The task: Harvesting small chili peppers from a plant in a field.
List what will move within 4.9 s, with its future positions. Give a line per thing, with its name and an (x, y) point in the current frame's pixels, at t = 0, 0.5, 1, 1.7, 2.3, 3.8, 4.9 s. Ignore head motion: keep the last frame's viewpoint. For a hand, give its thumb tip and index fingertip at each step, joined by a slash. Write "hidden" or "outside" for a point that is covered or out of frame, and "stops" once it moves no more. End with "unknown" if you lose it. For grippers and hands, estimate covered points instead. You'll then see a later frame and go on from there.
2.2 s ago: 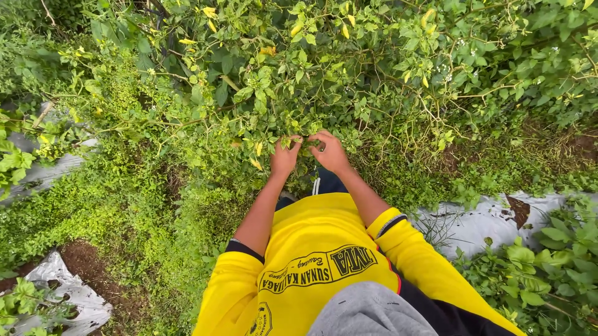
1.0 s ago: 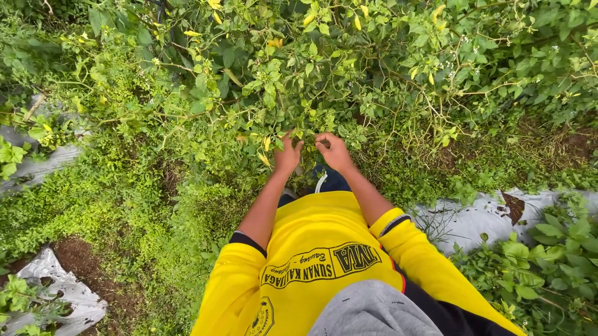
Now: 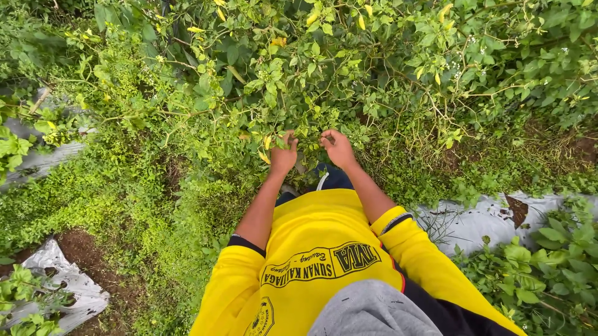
left hand: (295, 140)/(289, 134) (301, 150)/(302, 140) (298, 150)/(300, 139) (293, 150)/(298, 136) (296, 151)/(294, 151) (287, 146)/(281, 138) (286, 143)/(282, 147)
right hand: (324, 138)/(321, 136) (318, 143)/(317, 136) (308, 142)/(309, 136) (307, 147)/(305, 144) (310, 146)/(307, 141) (307, 143)/(312, 138) (303, 145)/(298, 135)

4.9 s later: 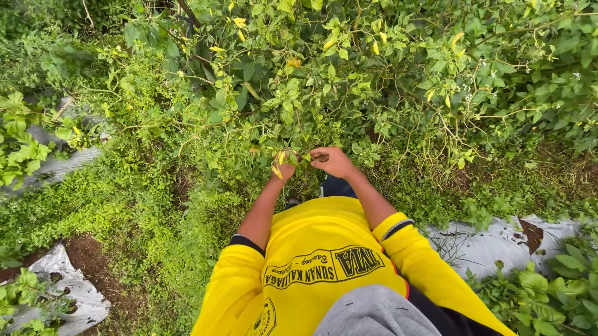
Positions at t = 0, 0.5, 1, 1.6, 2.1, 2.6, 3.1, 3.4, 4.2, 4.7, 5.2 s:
leafy chili plant branch: (303, 156) (306, 157) (302, 155) (301, 156) (298, 155) (294, 156) (296, 160) (295, 157) (297, 156) (292, 152) (291, 153)
left hand: (296, 159)/(291, 163) (300, 159)/(295, 156) (294, 158)/(291, 152) (294, 155)/(292, 147) (289, 162)/(294, 147) (288, 156)/(285, 161) (296, 158)/(274, 144) (297, 150)/(281, 141) (280, 135)/(286, 134) (267, 137)/(273, 137) (271, 135)/(276, 133)
right hand: (313, 162)/(308, 152) (313, 161)/(311, 152) (311, 157)/(308, 153) (310, 156)/(309, 153) (308, 153)/(306, 150) (303, 158)/(304, 154) (303, 169)/(301, 167) (304, 160)/(302, 158) (310, 156)/(317, 165) (328, 162)/(328, 164) (317, 154)/(320, 150)

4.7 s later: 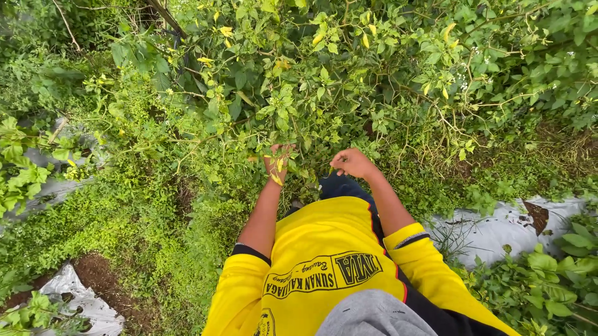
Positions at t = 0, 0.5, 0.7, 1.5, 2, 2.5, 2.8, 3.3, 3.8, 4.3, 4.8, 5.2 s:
leafy chili plant branch: (294, 154) (293, 155) (298, 154) (312, 174) (310, 180) (311, 185) (314, 185) (312, 184) (311, 180) (313, 187) (316, 193) (318, 188)
left hand: (267, 142)/(274, 141) (272, 139)/(276, 137) (277, 141)/(284, 138) (305, 166)/(297, 180) (303, 179)/(303, 176) (306, 188)/(297, 176) (308, 184)/(302, 178) (303, 177)/(301, 175) (301, 174)/(303, 177) (302, 172)/(303, 175) (300, 169)/(304, 175) (301, 169)/(299, 163)
right hand: (332, 163)/(331, 164) (319, 154)/(321, 149) (319, 153)/(322, 148) (313, 175)/(322, 166) (316, 178)/(322, 168) (316, 178)/(321, 169) (319, 177)/(320, 170) (317, 177)/(317, 173) (315, 173)/(316, 166) (318, 167)/(316, 159) (318, 162)/(316, 151) (319, 159)/(316, 152)

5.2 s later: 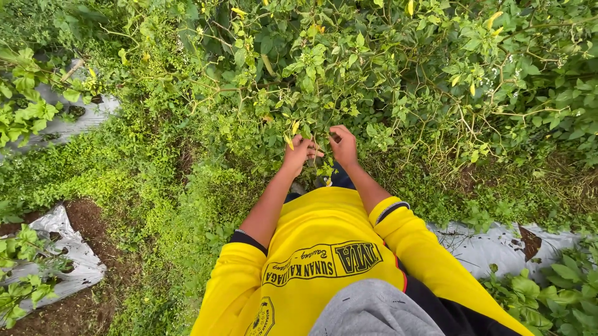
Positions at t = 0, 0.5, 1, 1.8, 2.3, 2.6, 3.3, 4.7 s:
leafy chili plant branch: (323, 163) (321, 148) (327, 155) (326, 159) (326, 161) (325, 161) (327, 163) (326, 167)
small yellow chili pepper: hidden (332, 142) (345, 153) (345, 161) hidden hidden hidden hidden
left hand: (311, 140)/(310, 136) (312, 141)/(309, 129) (318, 147)/(315, 131) (317, 149)/(314, 134) (316, 148)/(316, 136) (317, 150)/(317, 137) (322, 161)/(316, 136) (320, 159)/(324, 147)
right hand: (329, 136)/(328, 128) (338, 166)/(331, 162) (340, 167)/(337, 158) (337, 165)/(335, 162) (335, 164)/(333, 171) (336, 164)/(333, 176) (335, 172)/(335, 174) (337, 170)/(333, 181)

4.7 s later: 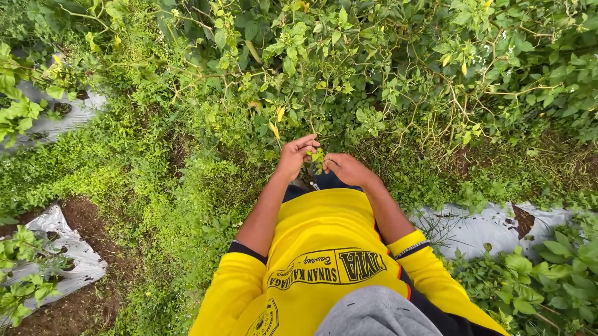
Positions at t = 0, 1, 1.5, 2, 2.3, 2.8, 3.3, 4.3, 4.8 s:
small yellow chili pepper: hidden hidden hidden (330, 159) (335, 157) (334, 156) (338, 158) (344, 160) (342, 165)
left hand: (311, 148)/(314, 135) (306, 150)/(311, 137) (305, 150)/(308, 138) (307, 149)/(309, 136) (311, 149)/(313, 138) (314, 150)/(316, 138) (318, 155)/(319, 138) (330, 157)/(314, 133) (330, 158)/(313, 134)
right hand: (327, 159)/(324, 169) (319, 167)/(321, 169) (322, 167)/(321, 161) (324, 162)/(322, 162) (328, 163)/(326, 158) (331, 155)/(335, 158) (336, 152)/(338, 163) (342, 162)/(339, 159) (342, 154)/(350, 170)

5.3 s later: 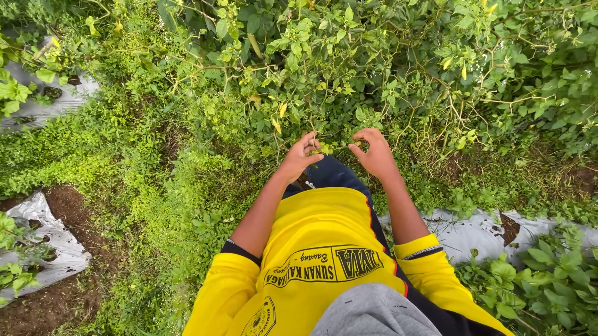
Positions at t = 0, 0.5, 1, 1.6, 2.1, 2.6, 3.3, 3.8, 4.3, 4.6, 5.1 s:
leafy chili plant branch: (323, 148) (323, 150) (323, 150) (328, 147) (328, 144) (325, 135) (326, 132) (318, 137) (316, 152) (318, 160) (323, 162)
left hand: (321, 155)/(313, 133) (320, 154)/(316, 134) (319, 153)/(315, 133) (322, 150)/(317, 133) (323, 148)/(317, 131) (322, 143)/(314, 126) (320, 136)/(314, 119) (311, 137)/(307, 117) (311, 146)/(310, 135) (315, 151)/(308, 145) (311, 151)/(307, 141)
right hand: (353, 145)/(354, 138) (331, 152)/(328, 143) (330, 151)/(328, 148) (335, 142)/(329, 140) (336, 139)/(331, 138) (351, 129)/(345, 128) (323, 139)/(326, 139) (328, 148)/(329, 150) (339, 137)/(341, 135) (328, 147)/(329, 144) (328, 138)/(327, 135)

